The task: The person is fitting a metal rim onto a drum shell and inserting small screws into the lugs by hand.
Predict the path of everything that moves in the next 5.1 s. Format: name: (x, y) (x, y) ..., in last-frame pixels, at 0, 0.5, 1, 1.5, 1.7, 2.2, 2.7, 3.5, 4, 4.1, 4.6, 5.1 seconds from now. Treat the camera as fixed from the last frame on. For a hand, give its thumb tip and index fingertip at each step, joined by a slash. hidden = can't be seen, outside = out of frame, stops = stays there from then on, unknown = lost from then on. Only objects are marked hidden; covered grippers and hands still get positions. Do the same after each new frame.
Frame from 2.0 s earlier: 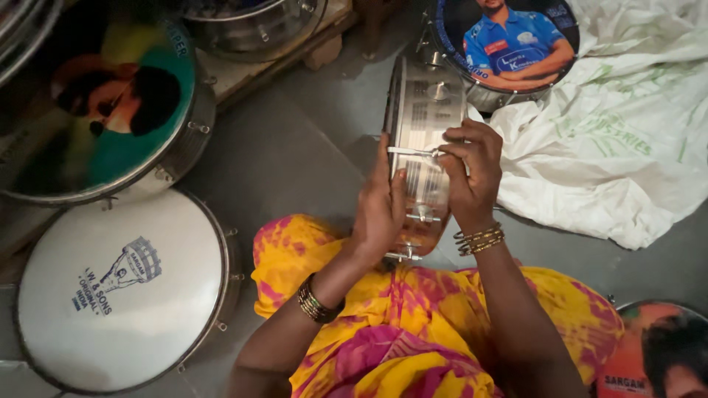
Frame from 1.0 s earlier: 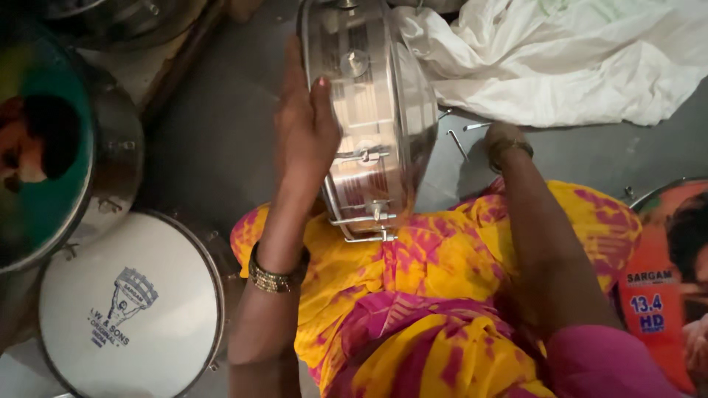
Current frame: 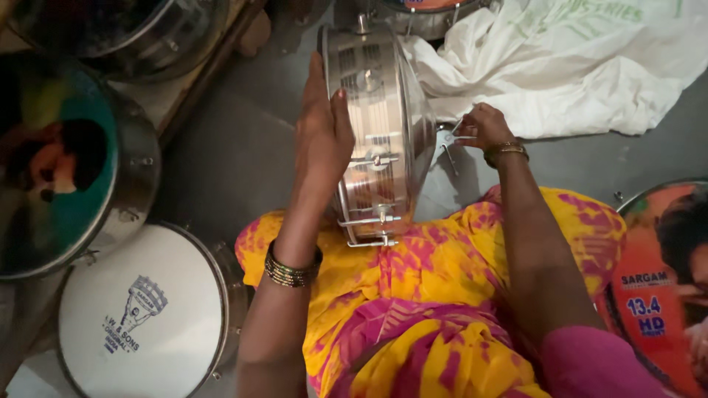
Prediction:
steel drum shell with rim: (376, 133) (348, 210) (235, 279) stops
metal hook bolt: (460, 135) (402, 43) (358, 57) (312, 48) (313, 44) (306, 46) (296, 49) (297, 50) (298, 52) (301, 51) (295, 51) (311, 51)
small metal nut: hidden hidden hidden (344, 58) (345, 55) (342, 67) (330, 64) (330, 63) (338, 63) (340, 56) (337, 62) (350, 55)
left hand: (339, 94)/(313, 58) (360, 105)/(355, 57) (346, 49)/(338, 39) (293, 50)/(291, 35) (296, 51)/(298, 33) (320, 51)/(310, 60) (309, 51)/(302, 59) (310, 52)/(301, 61) (310, 45)/(303, 58) (312, 49)/(304, 46) (312, 46)/(310, 47) (323, 56)/(317, 41)
right hand: (460, 129)/(461, 123) (415, 38)/(422, 17) (356, 42)/(357, 14) (353, 67)/(337, 52) (351, 66)/(335, 56) (339, 81)/(338, 60) (337, 78)/(331, 52) (337, 75)/(325, 50) (334, 75)/(331, 55) (337, 70)/(329, 50) (333, 76)/(336, 57) (345, 64)/(351, 52)

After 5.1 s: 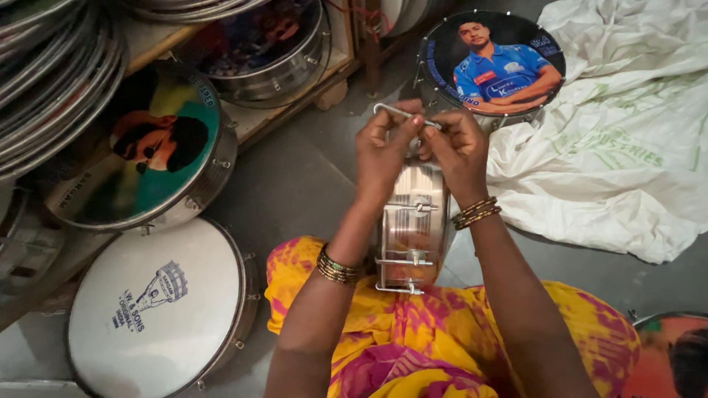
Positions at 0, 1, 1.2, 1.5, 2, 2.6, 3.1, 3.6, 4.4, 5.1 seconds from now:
steel drum shell with rim: (415, 197) (415, 197) (415, 197) (399, 185) (386, 177) (394, 177) (391, 177) (394, 179) (412, 178) (434, 178)
metal hook bolt: (406, 115) (419, 122) (415, 125) (400, 123) (392, 128) (384, 122) (382, 121) (384, 123) (408, 124) (430, 154)
small metal nut: (434, 125) (449, 118) (445, 120) (463, 122) (450, 115) (434, 107) (431, 107) (431, 110) (456, 120) (457, 154)
left hand: (418, 120)/(416, 109) (392, 122)/(400, 118) (388, 134)/(394, 123) (377, 129)/(382, 114) (368, 136)/(373, 124) (355, 129)/(357, 119) (354, 133)/(356, 121) (357, 131)/(360, 120) (395, 146)/(376, 111) (409, 167)/(395, 133)
right hand: (428, 131)/(435, 123) (439, 122)/(451, 115) (437, 123)/(449, 114) (452, 124)/(464, 117) (432, 109)/(439, 101) (426, 107)/(429, 105) (423, 109)/(426, 105) (423, 112)/(425, 107) (449, 120)/(450, 115) (457, 158)/(458, 146)

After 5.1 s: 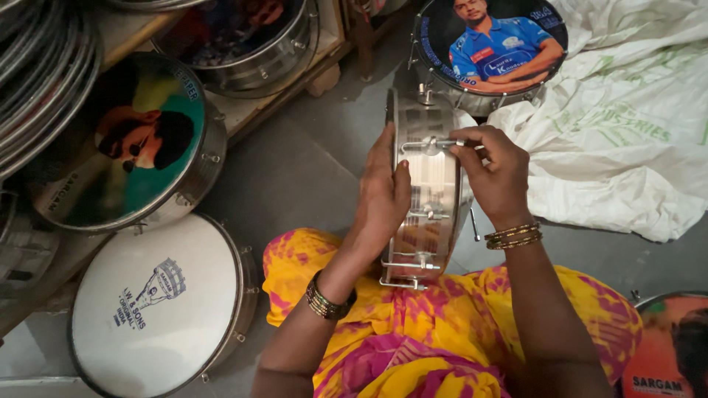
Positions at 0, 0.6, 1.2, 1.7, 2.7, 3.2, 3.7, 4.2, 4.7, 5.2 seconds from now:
small metal nut: (455, 143) (463, 146) (465, 145) (468, 147) (472, 156) (473, 154) (481, 153) (465, 151) (456, 146) (455, 135)
left hand: (403, 160)/(386, 124) (407, 148)/(408, 134) (410, 150)/(392, 119) (411, 148)/(408, 128) (411, 151)/(404, 128) (420, 157)/(403, 131) (419, 153)/(408, 127) (412, 151)/(402, 127) (406, 150)/(393, 126) (404, 143)/(392, 125)
right hand: (456, 147)/(456, 134) (456, 150)/(464, 140) (458, 148)/(465, 138) (466, 152)/(472, 139) (461, 161)/(475, 151) (464, 158)/(476, 148) (478, 160)/(481, 146) (464, 160)/(467, 144) (458, 150)/(461, 141) (462, 129)/(464, 131)

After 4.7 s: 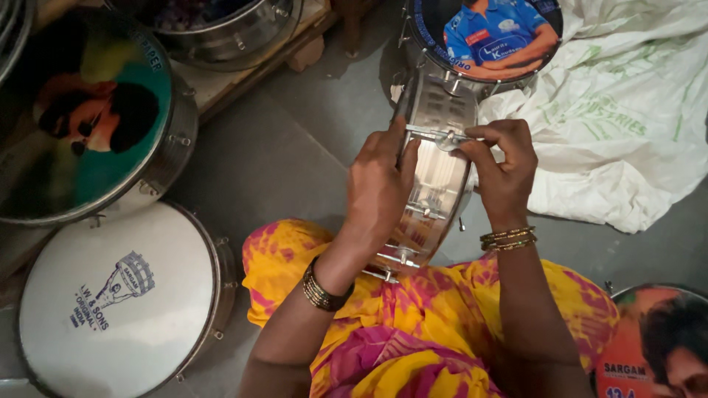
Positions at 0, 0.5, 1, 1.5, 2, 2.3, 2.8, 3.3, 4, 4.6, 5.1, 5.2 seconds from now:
steel drum shell with rim: (434, 171) (432, 171) (428, 174) (431, 183) (431, 181) (429, 180) (427, 157) (420, 153) (425, 153) stops
metal hook bolt: (434, 133) (433, 124) (431, 118) (436, 127) (437, 126) (428, 131) (420, 130) (415, 129) (422, 131) (427, 133) stops
small metal nut: (465, 139) (464, 126) hidden hidden hidden hidden (450, 134) (446, 133) (454, 138) stops
left hand: (414, 143)/(401, 115) (412, 135)/(398, 114) (409, 131)/(395, 110) (413, 138)/(398, 115) (414, 144)/(402, 119) (407, 148)/(392, 120) (398, 145)/(381, 116) (395, 145)/(377, 116) (400, 148)/(384, 119) (406, 149)/(389, 121) stops
right hand: (467, 144)/(470, 134) (471, 121)/(473, 123) (470, 121)/(471, 115) (470, 127)/(473, 118) (471, 126)/(471, 115) (465, 125)/(462, 123) (497, 138)/(464, 117) (498, 150)/(471, 111) (488, 150)/(459, 130) (506, 164)/(468, 130) (469, 148)/(463, 129) (458, 147)/(462, 134)

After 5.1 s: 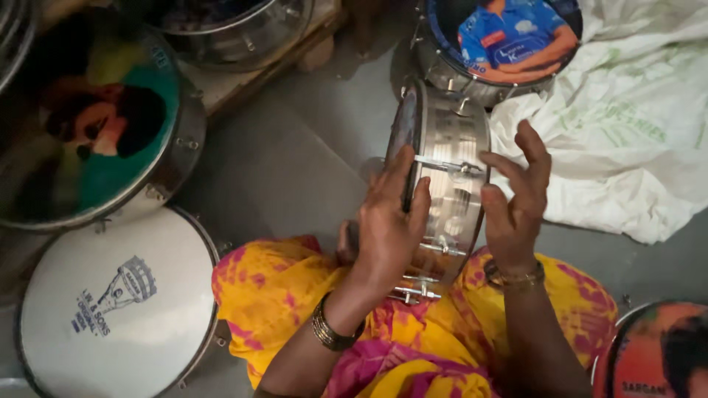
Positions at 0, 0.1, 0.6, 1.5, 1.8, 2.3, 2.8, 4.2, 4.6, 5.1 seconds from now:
steel drum shell with rim: (442, 186) (442, 180) (443, 182) (443, 182) (445, 181) (442, 180) (441, 184) (430, 191) (428, 192) (426, 196)
metal hook bolt: (444, 164) (444, 159) (447, 164) (444, 160) (444, 161) (442, 158) (440, 153) (430, 182) stops
small metal nut: (476, 170) (473, 165) (474, 168) (478, 165) (477, 166) (471, 164) (465, 158) (450, 181) stops
left hand: (423, 177)/(408, 145) (423, 179)/(407, 146) (431, 182)/(413, 148) (427, 180)/(408, 146) (427, 179)/(408, 145) (428, 179)/(408, 144) (426, 174)/(408, 139) (410, 117)/(404, 103) (409, 122)/(400, 104) (409, 122)/(400, 111)
right hand: (487, 181)/(480, 156) (475, 176)/(480, 160) (485, 170)/(482, 163) (482, 175)/(485, 155) (474, 171)/(480, 154) (476, 166)/(477, 157) (473, 157)/(473, 156) (446, 186)/(454, 176) (447, 184)/(453, 179) (451, 189)/(454, 180)

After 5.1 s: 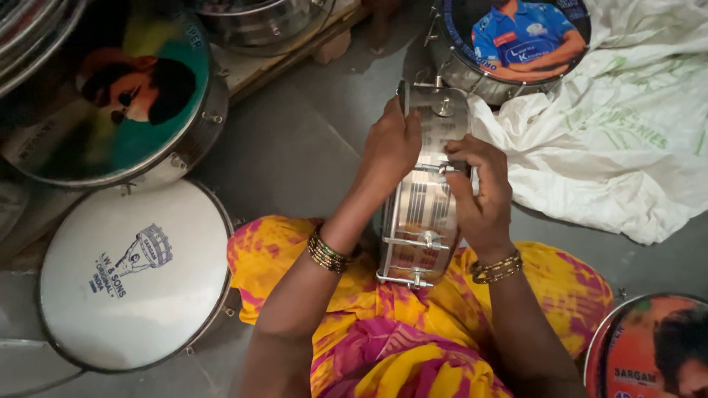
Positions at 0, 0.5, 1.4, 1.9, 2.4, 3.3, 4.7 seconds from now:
steel drum shell with rim: (426, 179) (431, 179) (419, 156) (435, 139) (436, 136) (417, 136) (415, 135)
metal hook bolt: (430, 168) (433, 168) (417, 179) (440, 167) (452, 179) (428, 200) (423, 200)
metal hook bolt: hidden hidden (552, 169) (552, 169) (547, 140) (539, 88) (453, 66)
left hand: (414, 110)/(407, 100) (416, 110)/(411, 97) (402, 123)/(385, 92) (405, 114)/(388, 78) (412, 131)/(389, 91) (393, 161)/(383, 130) (414, 111)/(413, 102)
right hand: (450, 171)/(452, 162) (459, 172)/(460, 169) (488, 120)/(446, 126) (475, 117)/(450, 119) (472, 221)/(475, 218) (510, 114)/(509, 106) (415, 123)/(443, 85)

